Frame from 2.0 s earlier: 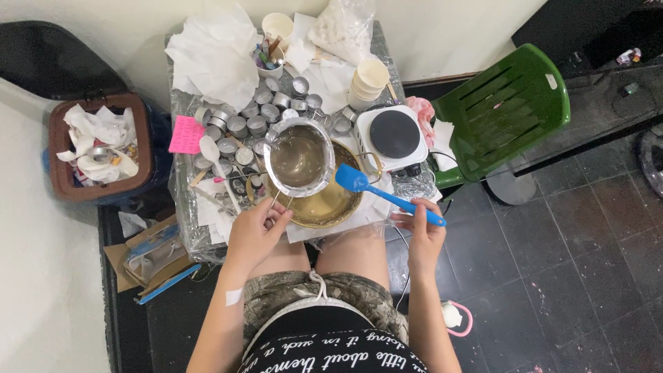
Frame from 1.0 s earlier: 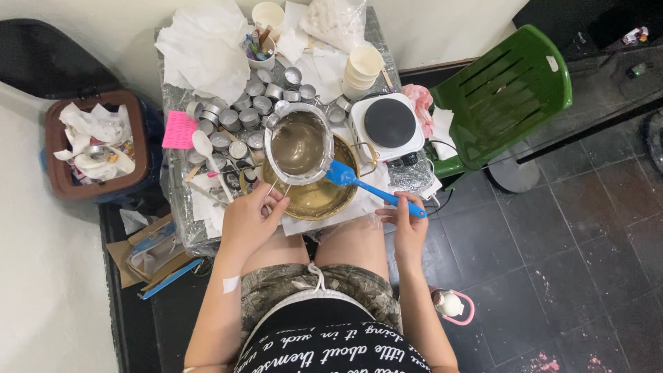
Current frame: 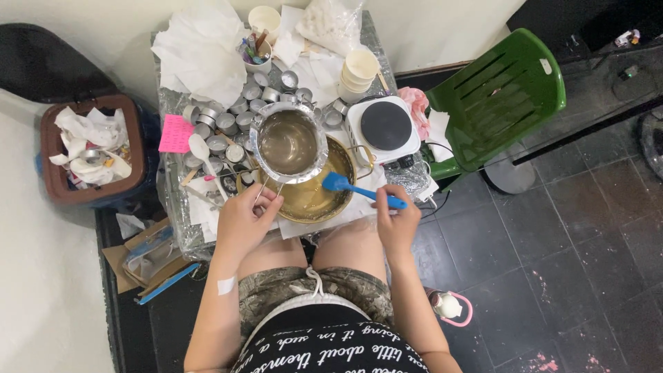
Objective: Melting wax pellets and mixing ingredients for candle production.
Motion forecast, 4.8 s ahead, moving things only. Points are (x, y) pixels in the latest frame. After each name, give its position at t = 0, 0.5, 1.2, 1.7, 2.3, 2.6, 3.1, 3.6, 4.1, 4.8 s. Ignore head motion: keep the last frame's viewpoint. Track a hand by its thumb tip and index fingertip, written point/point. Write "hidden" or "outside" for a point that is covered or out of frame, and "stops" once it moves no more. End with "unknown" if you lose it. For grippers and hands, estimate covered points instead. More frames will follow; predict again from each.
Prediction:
steel melting pot with wire handle: (289, 143) (287, 146) (279, 149) (277, 149) (268, 147) (259, 146) (250, 142) (252, 143) (252, 145) (256, 148)
blue silicone spatula: (364, 192) (348, 210) (344, 207) (339, 193) (338, 206) (347, 204) (321, 201) (331, 185) (349, 188) (345, 182)
left hand: (282, 200)/(273, 203) (278, 202)/(270, 204) (272, 202)/(264, 203) (270, 204)/(264, 205) (264, 203)/(261, 205) (258, 202)/(256, 206) (251, 203)/(249, 205) stops
right hand: (378, 192)/(377, 191) (368, 200)/(370, 205) (367, 196)/(368, 197) (345, 200)/(350, 203) (353, 202)/(360, 212) (357, 199)/(367, 210) (332, 205)/(338, 206) (339, 195)/(348, 198) (358, 187)/(368, 194) (355, 188)/(359, 190)

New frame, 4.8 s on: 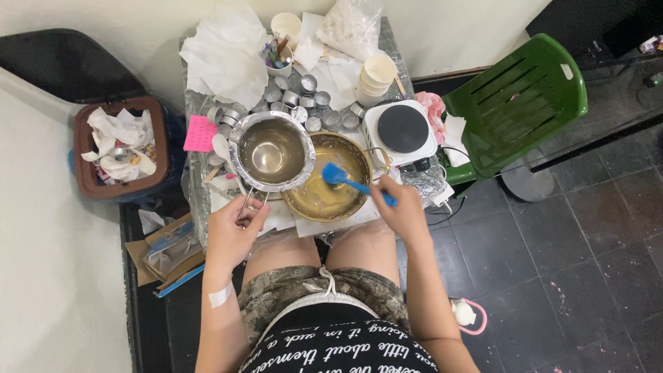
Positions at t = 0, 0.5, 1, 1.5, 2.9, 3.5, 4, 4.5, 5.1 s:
steel melting pot with wire handle: (271, 151) (270, 151) (269, 151) (273, 151) (302, 148) (284, 150) (278, 147) (273, 145) (266, 143)
blue silicone spatula: (358, 186) (366, 205) (345, 204) (339, 186) (349, 203) (373, 194) (350, 207) (336, 197) (359, 202)
left hand: (267, 208)/(262, 209) (265, 209)/(261, 210) (267, 209)/(262, 210) (271, 210)/(266, 211) (289, 200)/(283, 198) (274, 202)/(273, 201) (271, 204)/(270, 203) (266, 205)/(264, 203) (262, 204)/(260, 202)
right hand: (368, 192)/(372, 194) (382, 195)/(386, 202) (359, 201)/(364, 206) (344, 199)/(353, 202) (366, 203)/(375, 209) (383, 186)/(392, 197) (364, 199)/(376, 210) (344, 212)/(352, 213) (371, 195)/(379, 206)

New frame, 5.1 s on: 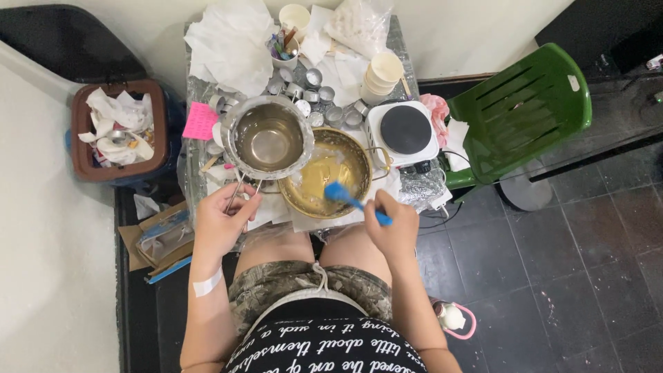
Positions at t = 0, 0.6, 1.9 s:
blue silicone spatula: (357, 204) (336, 215) (348, 189)
right hand: (370, 198)/(377, 209) (352, 212)/(361, 222) (355, 196)/(360, 203)

